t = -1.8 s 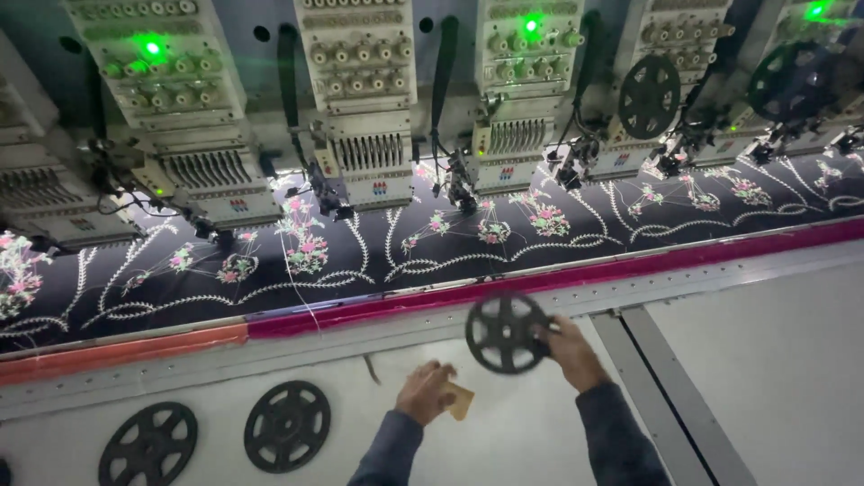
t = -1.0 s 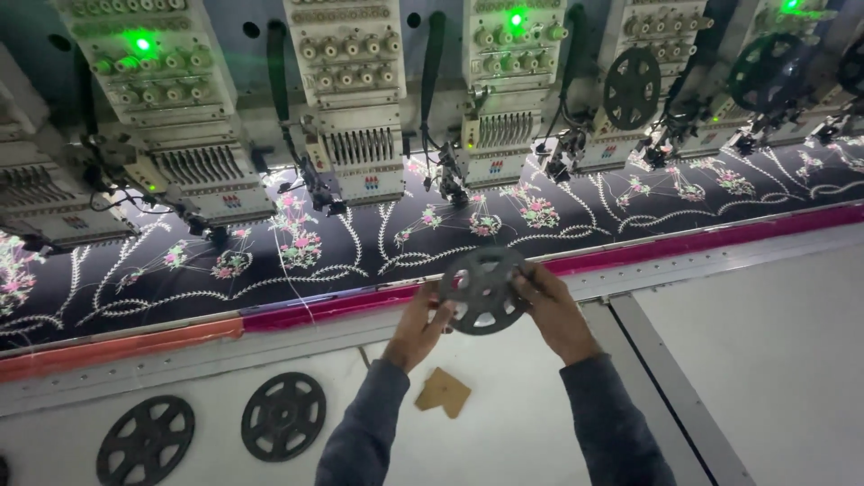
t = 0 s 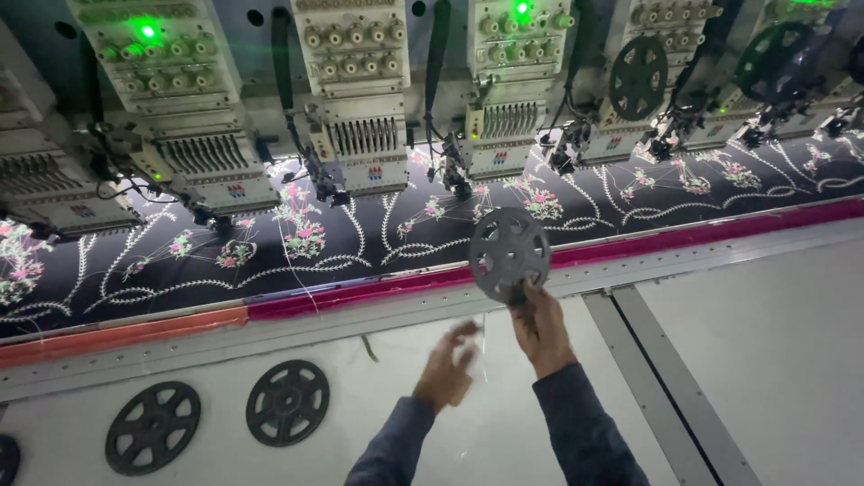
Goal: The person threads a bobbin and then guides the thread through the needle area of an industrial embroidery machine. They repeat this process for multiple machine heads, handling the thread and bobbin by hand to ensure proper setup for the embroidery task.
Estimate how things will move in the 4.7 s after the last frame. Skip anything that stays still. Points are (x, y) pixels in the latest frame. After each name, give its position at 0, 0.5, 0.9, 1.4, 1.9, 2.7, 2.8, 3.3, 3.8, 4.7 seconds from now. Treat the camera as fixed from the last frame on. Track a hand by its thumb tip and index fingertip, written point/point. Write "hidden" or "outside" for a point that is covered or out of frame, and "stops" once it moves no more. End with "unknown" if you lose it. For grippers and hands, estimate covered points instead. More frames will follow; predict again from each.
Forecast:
black spoked plastic reel: (509, 257) (485, 295) (495, 270) (475, 265) (490, 257) (501, 240) (495, 242) (460, 246) (454, 195) (451, 91)
left hand: (470, 347)/(476, 327) (453, 315)/(455, 303) (455, 318)/(466, 332) (458, 301)/(457, 293) (433, 298)/(450, 304) (458, 370)/(459, 372) (426, 323)/(444, 327) (459, 262)/(466, 262) (450, 186)/(458, 201) (452, 84)/(450, 85)
right hand: (525, 277)/(518, 264) (503, 273)/(498, 250) (521, 261)/(509, 247) (493, 282)/(485, 265) (506, 261)/(500, 240) (495, 264)/(498, 253) (493, 265)/(497, 254) (470, 265)/(465, 252) (456, 218)/(455, 211) (466, 94)/(464, 86)

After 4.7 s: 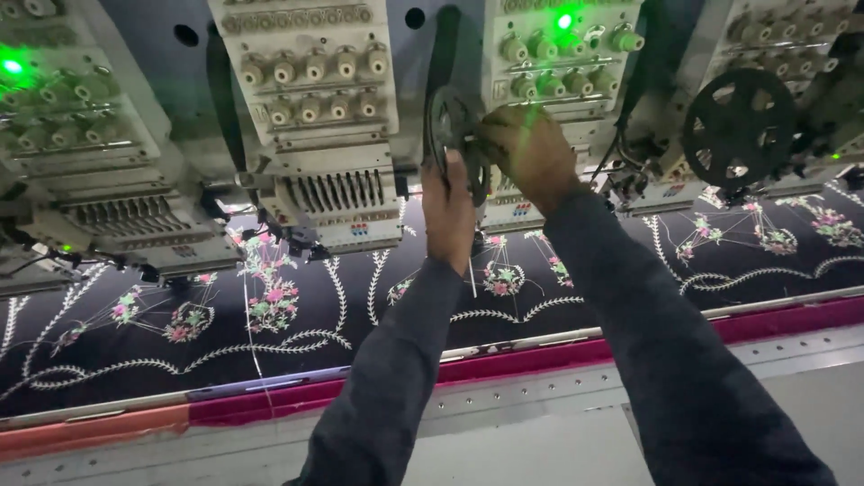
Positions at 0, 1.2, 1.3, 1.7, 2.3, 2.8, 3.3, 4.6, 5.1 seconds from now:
black spoked plastic reel: (458, 143) (479, 128) (481, 128) (498, 133) stops
left hand: (455, 151)/(454, 144) (472, 132)/(459, 114) (471, 136)/(459, 115) (484, 133)/(483, 121) (476, 155)/(473, 127) (508, 256)/(509, 246) (503, 265)/(504, 257) (458, 275)/(457, 270) (443, 266)/(443, 262)
right hand: (480, 148)/(477, 135) (470, 102)/(484, 62) (481, 108)/(484, 87) (512, 83)/(504, 125) (554, 195)/(541, 182) (495, 276)/(491, 272) (499, 282)/(489, 286) (441, 210)/(451, 233) (445, 213)/(466, 234)

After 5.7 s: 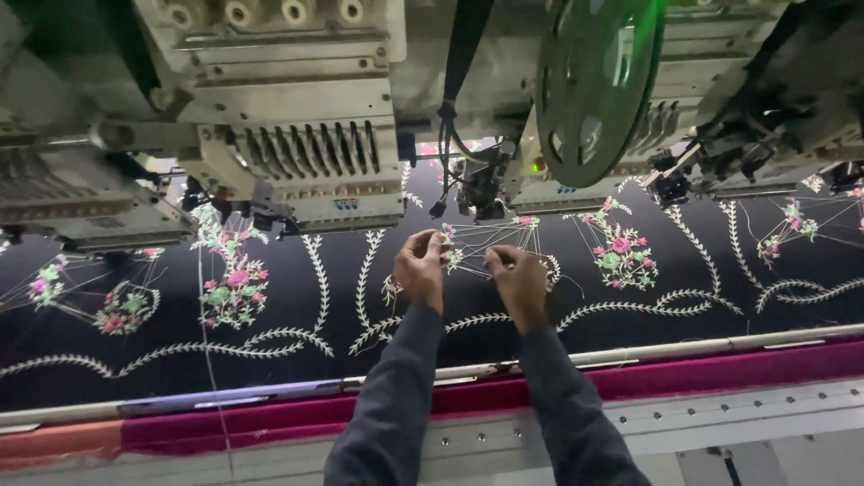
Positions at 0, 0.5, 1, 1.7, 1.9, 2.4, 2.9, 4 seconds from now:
left hand: (444, 233)/(439, 231) (452, 210)/(448, 211) stops
right hand: (484, 252)/(485, 253) (491, 233)/(490, 232) stops

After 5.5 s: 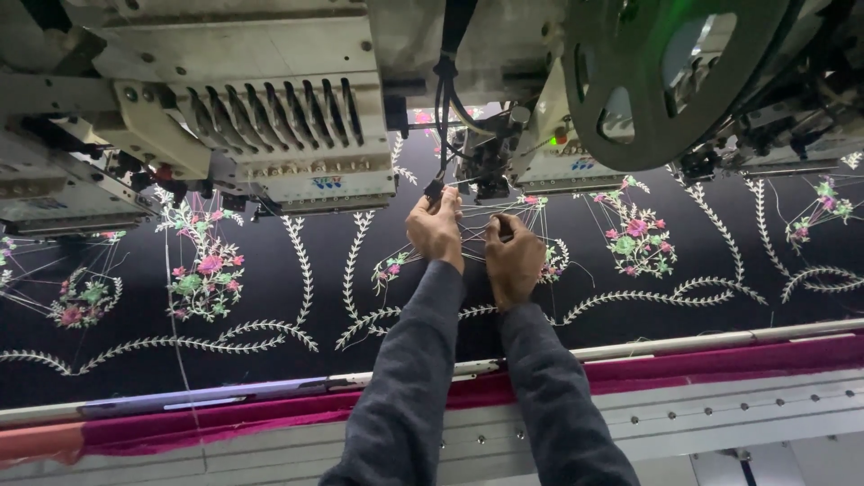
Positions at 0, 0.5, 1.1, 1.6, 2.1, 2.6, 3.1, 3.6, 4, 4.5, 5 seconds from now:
left hand: (455, 191)/(447, 193) (457, 192)/(451, 192) (461, 195)/(455, 193) (463, 199)/(457, 196) (470, 199)/(458, 205) (477, 197)/(461, 204) (471, 197)/(454, 202) (468, 197)/(454, 197) (472, 198)/(462, 199) stops
right hand: (493, 221)/(492, 219) (494, 221)/(492, 219) (486, 207)/(481, 213) (470, 199)/(467, 208) (468, 200)/(467, 207) (468, 196)/(467, 206) (469, 195)/(467, 207) (469, 195)/(467, 204) (469, 195)/(467, 206) (489, 203)/(490, 203) (489, 215)/(491, 193)

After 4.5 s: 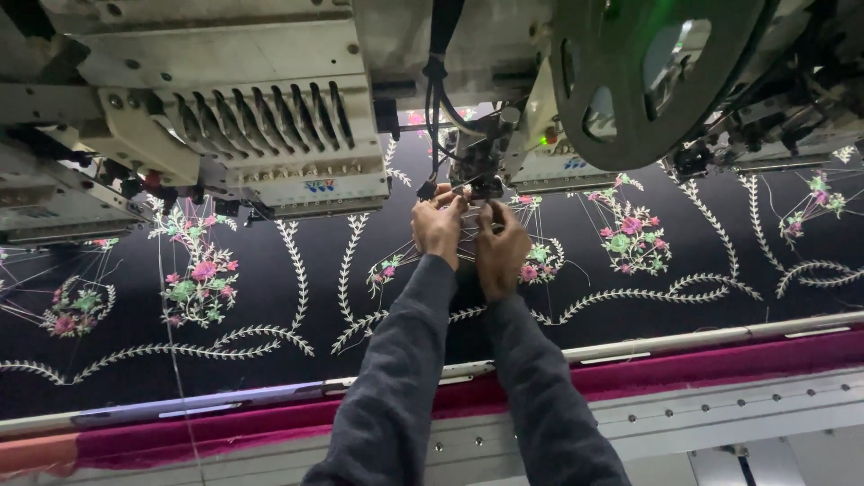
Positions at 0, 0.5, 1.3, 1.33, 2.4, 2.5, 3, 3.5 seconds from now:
left hand: (464, 195)/(457, 198) (465, 197)/(458, 197) (482, 219)/(479, 210) (483, 220)/(480, 211) (479, 226)/(484, 201) stops
right hand: (483, 203)/(484, 202) (483, 215)/(484, 192) (495, 224)/(490, 199) (495, 224)/(490, 198) (497, 226)/(502, 191) (493, 226)/(496, 192) (487, 226)/(488, 194) (491, 223)/(497, 189)

